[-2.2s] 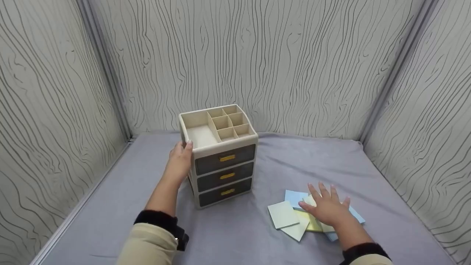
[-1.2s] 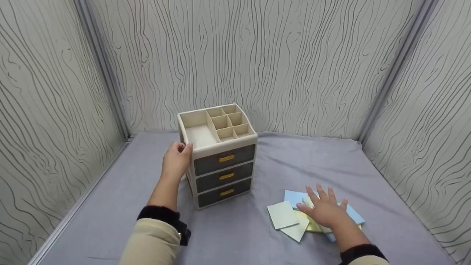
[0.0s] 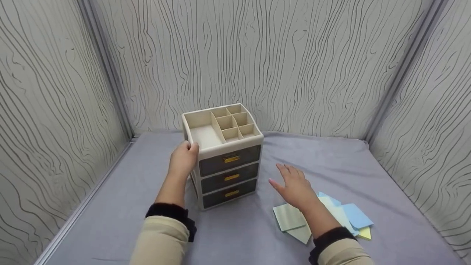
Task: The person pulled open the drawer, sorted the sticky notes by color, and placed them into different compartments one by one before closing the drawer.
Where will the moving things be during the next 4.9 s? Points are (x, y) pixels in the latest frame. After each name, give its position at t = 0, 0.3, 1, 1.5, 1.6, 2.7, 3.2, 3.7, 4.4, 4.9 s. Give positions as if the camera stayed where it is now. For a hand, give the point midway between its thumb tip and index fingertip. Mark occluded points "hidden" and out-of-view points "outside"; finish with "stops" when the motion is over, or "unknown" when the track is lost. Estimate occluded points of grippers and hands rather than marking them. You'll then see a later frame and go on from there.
translucent gray drawer with gold handle: (231, 160) (231, 160) (231, 160) (229, 160) (229, 160) (231, 162) (233, 168) (235, 172) (235, 177) (236, 177)
right hand: (279, 178) (266, 170) (249, 166) (243, 166) (243, 165) (243, 169) (248, 177) (251, 190) (253, 200) (252, 211)

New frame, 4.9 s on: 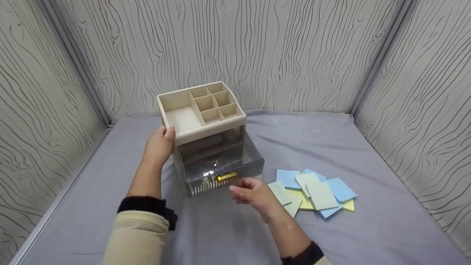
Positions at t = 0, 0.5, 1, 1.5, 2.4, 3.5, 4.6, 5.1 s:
pale green sticky note pad: hidden hidden (273, 195) (271, 195) (270, 194) (277, 167) (238, 141) (219, 154)
right hand: (238, 194) (267, 191) (285, 195) (283, 199) (284, 196) (291, 167) (254, 140) (233, 152)

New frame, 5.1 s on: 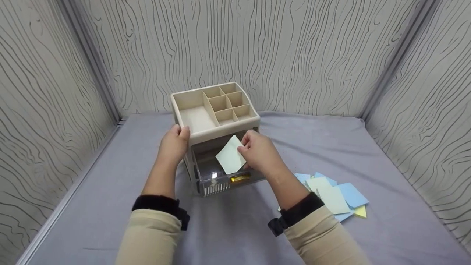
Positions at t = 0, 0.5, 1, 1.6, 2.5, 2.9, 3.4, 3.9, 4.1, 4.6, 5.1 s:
pale green sticky note pad: (232, 155) (218, 167) (214, 171) (213, 175) stops
right hand: (246, 154) (236, 165) (235, 173) (233, 174) (259, 149) (298, 148) (323, 172) (342, 196) (342, 199) (339, 201) (336, 198)

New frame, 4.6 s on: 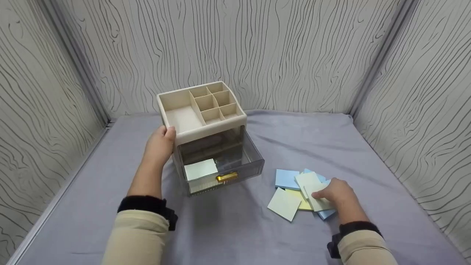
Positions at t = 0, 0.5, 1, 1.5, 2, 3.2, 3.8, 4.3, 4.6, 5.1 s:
pale green sticky note pad: (319, 197) (316, 196) (316, 194) (315, 188) (308, 153) (231, 148) (217, 152) (205, 156) (198, 159) (197, 162)
right hand: (328, 196) (324, 193) (329, 195) (327, 186) (323, 154) (244, 149) (230, 153) (219, 158) (215, 162) (216, 168)

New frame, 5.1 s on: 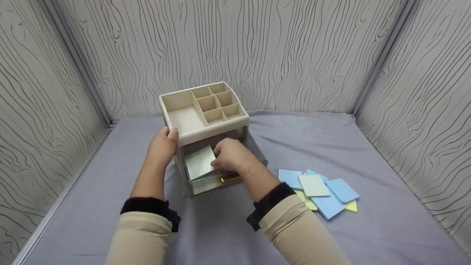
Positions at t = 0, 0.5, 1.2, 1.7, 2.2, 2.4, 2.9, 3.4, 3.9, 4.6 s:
pale green sticky note pad: (314, 185) (314, 185) (314, 185) (314, 185) (314, 185) (314, 185) (314, 185) (311, 185) (309, 186) (310, 168)
right hand: (219, 169) (218, 168) (239, 153) (273, 143) (303, 163) (313, 173) (321, 185) (318, 187) (321, 185) (322, 168)

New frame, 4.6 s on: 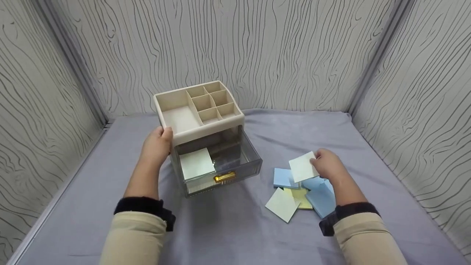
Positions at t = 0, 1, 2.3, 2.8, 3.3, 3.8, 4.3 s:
pale green sticky note pad: (304, 166) (260, 133) (226, 157) (225, 158) (223, 164) (227, 163) (227, 163)
right hand: (317, 166) (277, 131) (241, 155) (240, 160) (235, 167) (241, 152) (284, 144)

